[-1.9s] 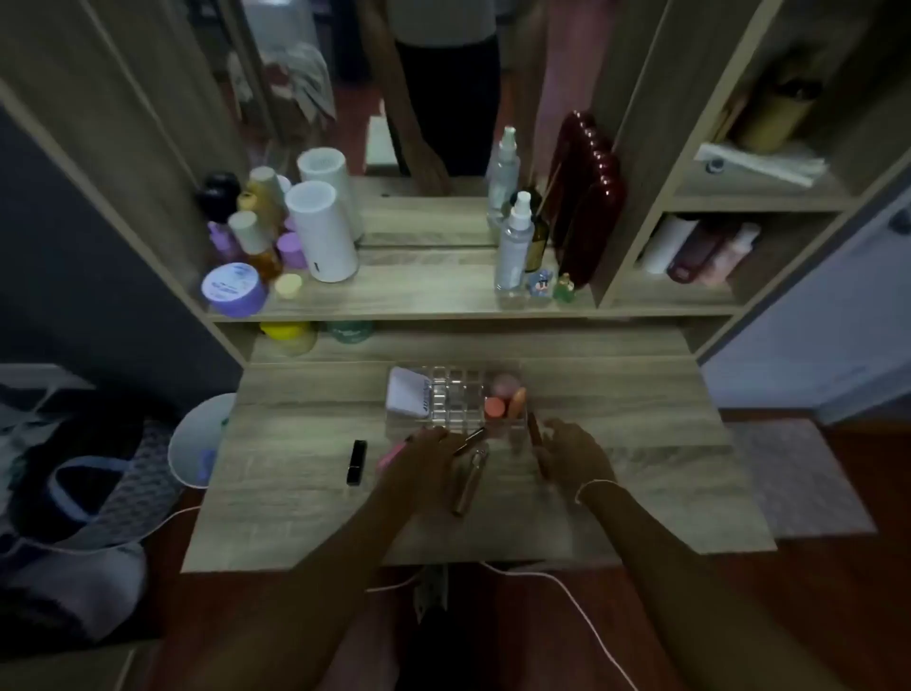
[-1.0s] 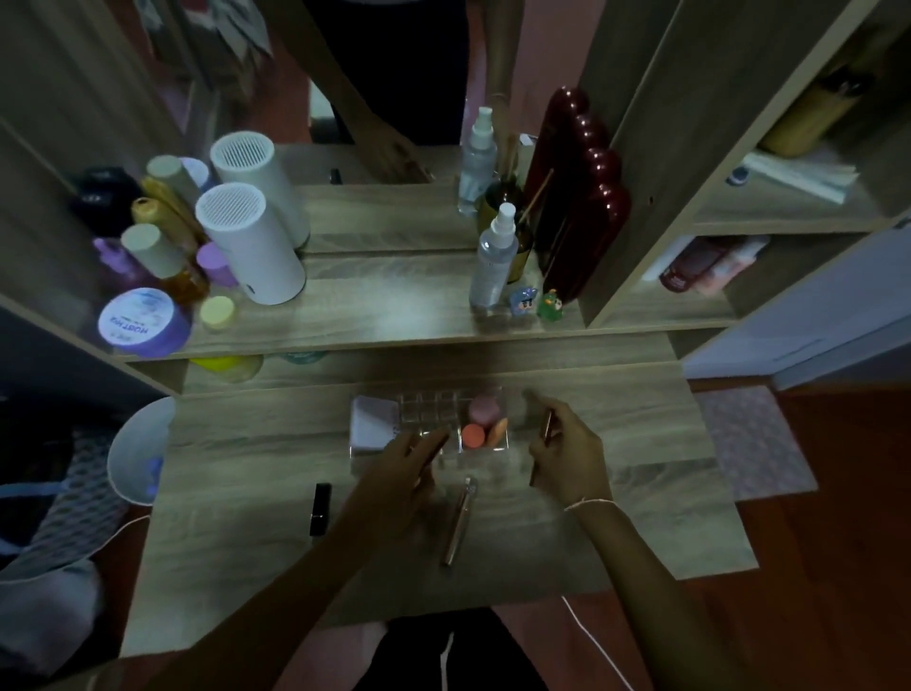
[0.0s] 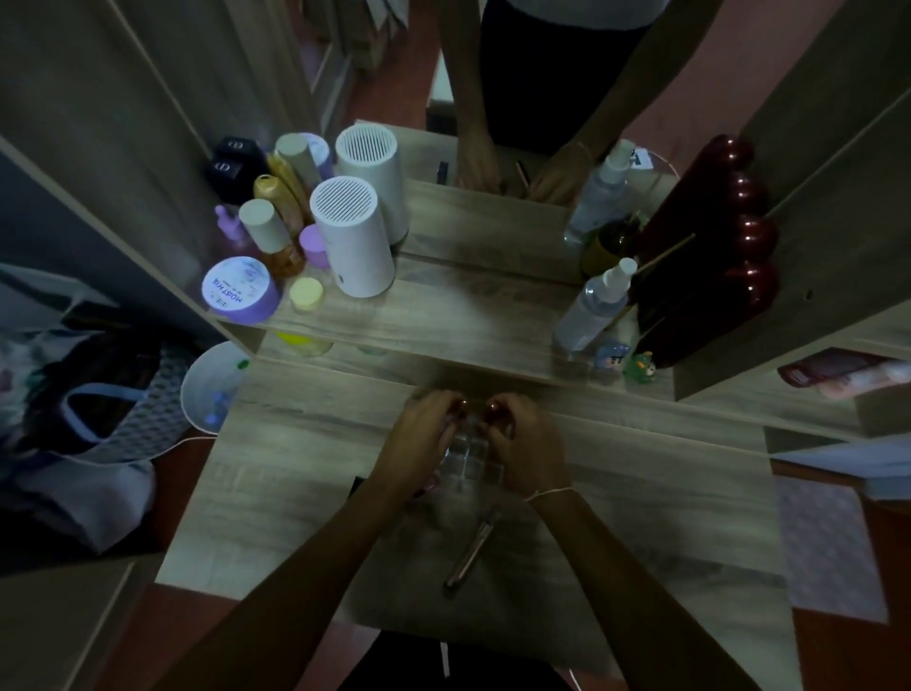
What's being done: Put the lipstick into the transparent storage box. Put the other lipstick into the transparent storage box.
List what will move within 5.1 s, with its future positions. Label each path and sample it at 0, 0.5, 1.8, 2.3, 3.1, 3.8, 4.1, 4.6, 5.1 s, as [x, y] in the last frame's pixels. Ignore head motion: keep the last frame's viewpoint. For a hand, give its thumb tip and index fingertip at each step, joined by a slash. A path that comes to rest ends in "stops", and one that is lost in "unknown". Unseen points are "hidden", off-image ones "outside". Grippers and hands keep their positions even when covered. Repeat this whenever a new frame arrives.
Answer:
pink lipstick tube: [427, 487] [427, 487] [427, 487] [423, 489] [442, 465] [462, 441] [455, 428] [456, 433] [455, 440]
long gold lipstick tube with silver top: [471, 551] [471, 551] [471, 551] [476, 557] [474, 578] [498, 470] [527, 432] [515, 425] [509, 425]
left hand: [456, 421]/[462, 401] [460, 421]/[459, 403] [384, 495]/[387, 484] [405, 520]/[410, 489] [415, 515]/[426, 493] [460, 461]/[459, 451] [454, 441]/[456, 427] [455, 445]/[458, 434] [453, 451]/[457, 437]
right hand: [489, 429]/[487, 407] [484, 429]/[485, 407] [459, 473]/[465, 432] [472, 545]/[490, 507] [463, 566]/[473, 533] [494, 485]/[494, 472] [513, 442]/[522, 425] [509, 438]/[509, 418] [505, 439]/[508, 424]

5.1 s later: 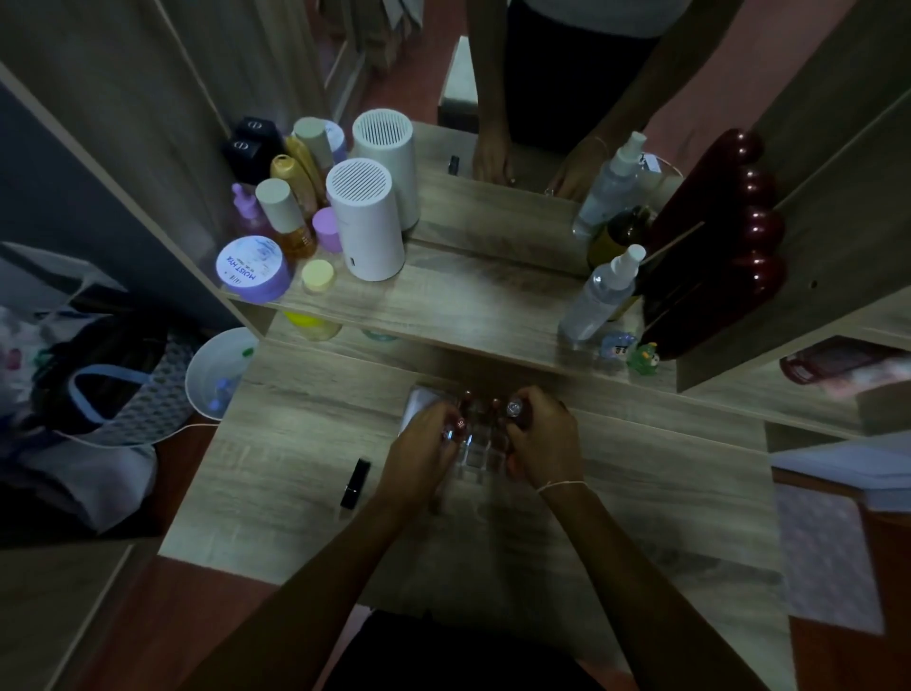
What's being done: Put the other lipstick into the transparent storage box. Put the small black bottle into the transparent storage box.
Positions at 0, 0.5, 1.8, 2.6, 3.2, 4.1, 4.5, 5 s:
small black bottle: [354, 483] [354, 483] [330, 497] [469, 457] [459, 440] [454, 443] [452, 444] [440, 467]
left hand: [456, 436]/[460, 422] [457, 438]/[455, 420] [290, 495]/[265, 465] [440, 526]/[436, 465] [452, 516]/[445, 456] [450, 524]/[443, 465] [449, 522]/[443, 465] [445, 531]/[440, 470]
right hand: [508, 426]/[512, 411] [503, 429]/[511, 402] [345, 484]/[352, 476] [483, 457]/[492, 436] [482, 445]/[478, 422] [486, 447]/[481, 422] [485, 451]/[481, 431] [483, 470]/[483, 450]

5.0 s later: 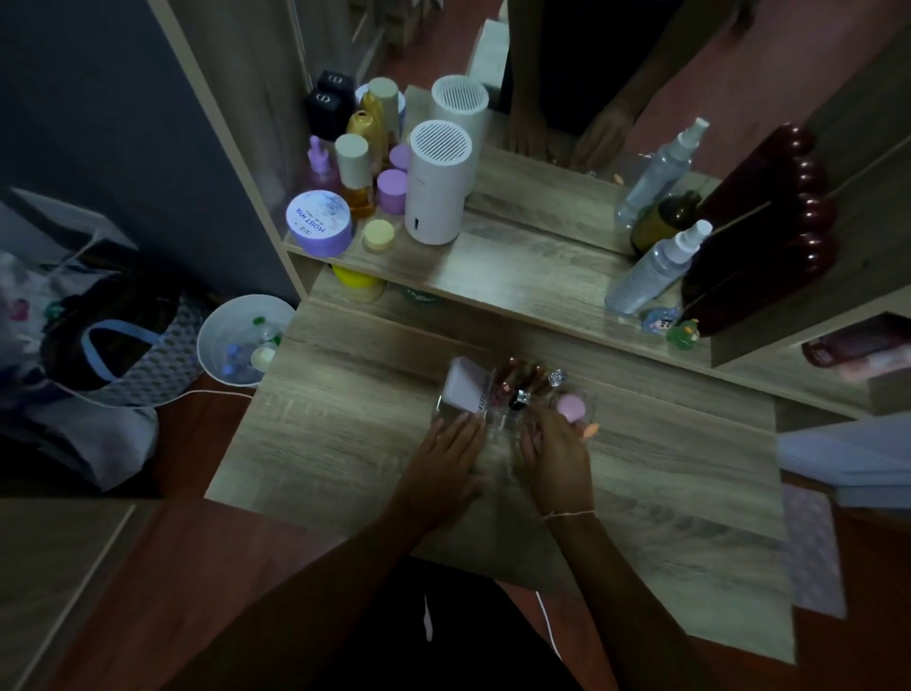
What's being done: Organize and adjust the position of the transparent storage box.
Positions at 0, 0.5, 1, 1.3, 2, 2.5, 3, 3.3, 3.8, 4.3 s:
transparent storage box: [514, 403] [514, 403] [514, 403] [514, 403] [515, 404] [534, 420] [603, 448] [656, 453] [681, 435] [679, 431]
left hand: [482, 488]/[478, 432] [483, 483]/[475, 438] [452, 497]/[455, 447] [446, 460]/[433, 406] [448, 449]/[436, 393] [454, 462]/[453, 407] [533, 493]/[524, 435] [584, 490]/[579, 437] [614, 474]/[608, 429] [619, 474]/[607, 423]
right hand: [526, 431]/[527, 412] [520, 430]/[527, 394] [534, 481]/[544, 456] [539, 480]/[583, 450] [543, 477]/[580, 444] [560, 496]/[598, 464] [632, 526]/[668, 498] [688, 526]/[723, 498] [715, 501]/[748, 468] [716, 500]/[755, 469]

